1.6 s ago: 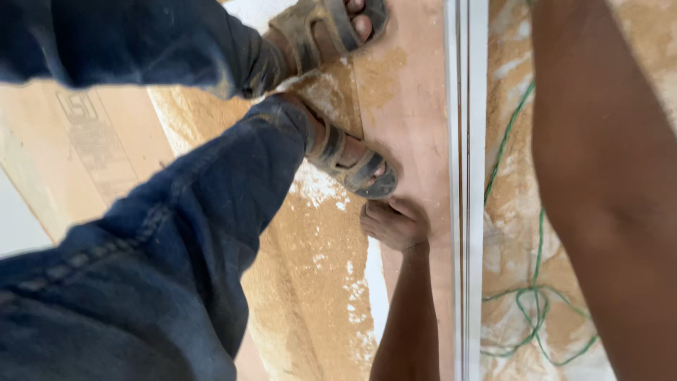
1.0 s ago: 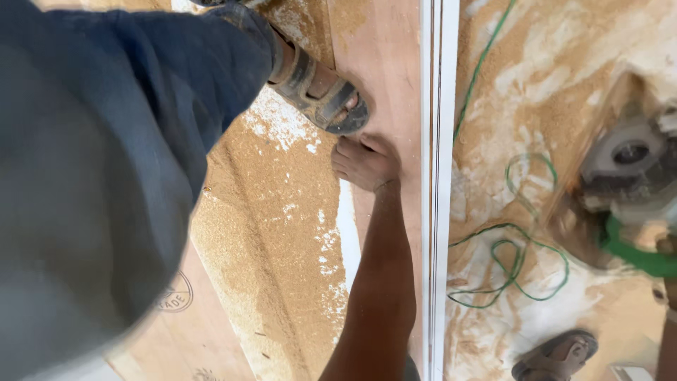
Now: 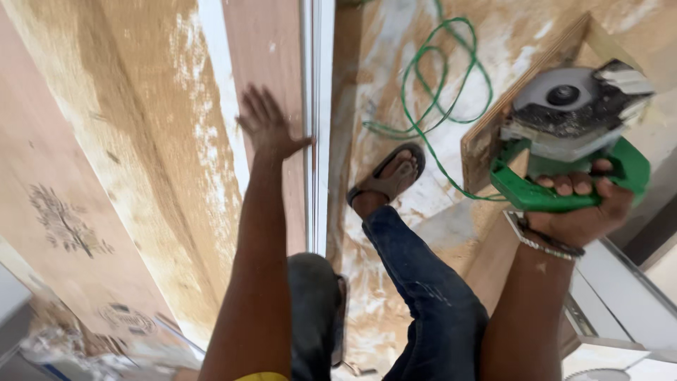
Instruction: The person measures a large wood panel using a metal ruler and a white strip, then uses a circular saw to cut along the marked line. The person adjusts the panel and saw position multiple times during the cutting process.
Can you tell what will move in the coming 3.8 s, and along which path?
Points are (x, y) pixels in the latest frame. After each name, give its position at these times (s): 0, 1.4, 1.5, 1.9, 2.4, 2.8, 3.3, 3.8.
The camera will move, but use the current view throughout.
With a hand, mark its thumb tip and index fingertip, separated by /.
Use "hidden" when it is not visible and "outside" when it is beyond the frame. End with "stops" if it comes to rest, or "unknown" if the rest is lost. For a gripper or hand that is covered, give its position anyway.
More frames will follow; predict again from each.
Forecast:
green circular saw: (561, 132) outside outside outside outside outside outside outside
long narrow plywood strip: (270, 95) (270, 95) (270, 95) (270, 95) (270, 95) (270, 95) (270, 95) (306, 365)
left hand: (315, 142)/(262, 93) outside outside outside outside outside (291, 363)/(293, 361) (291, 365)/(294, 362)

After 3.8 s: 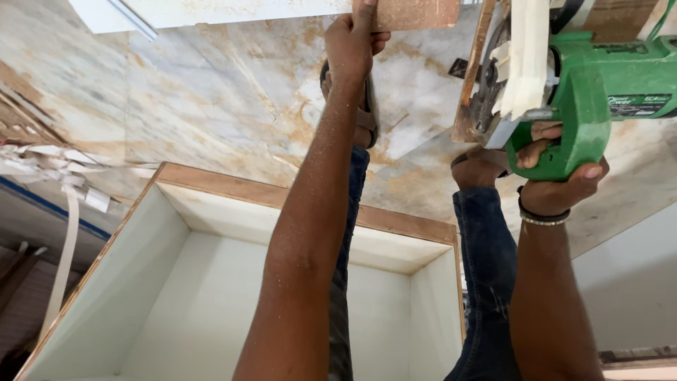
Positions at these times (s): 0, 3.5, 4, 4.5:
green circular saw: (561, 85) (546, 44) (563, 19) outside
right hand: (605, 172)/(550, 134) (621, 120)/(566, 91) (653, 92)/(585, 64) outside

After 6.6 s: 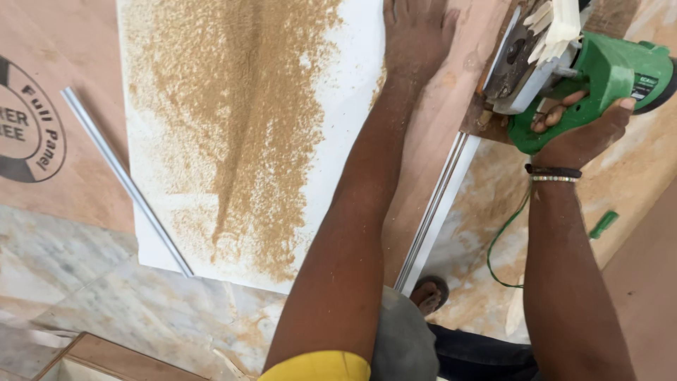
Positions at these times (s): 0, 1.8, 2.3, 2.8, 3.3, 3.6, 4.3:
green circular saw: (571, 74) outside outside outside hidden hidden hidden
left hand: (452, 12)/outside outside outside outside outside unknown
right hand: (634, 111)/(573, 109) outside outside unknown

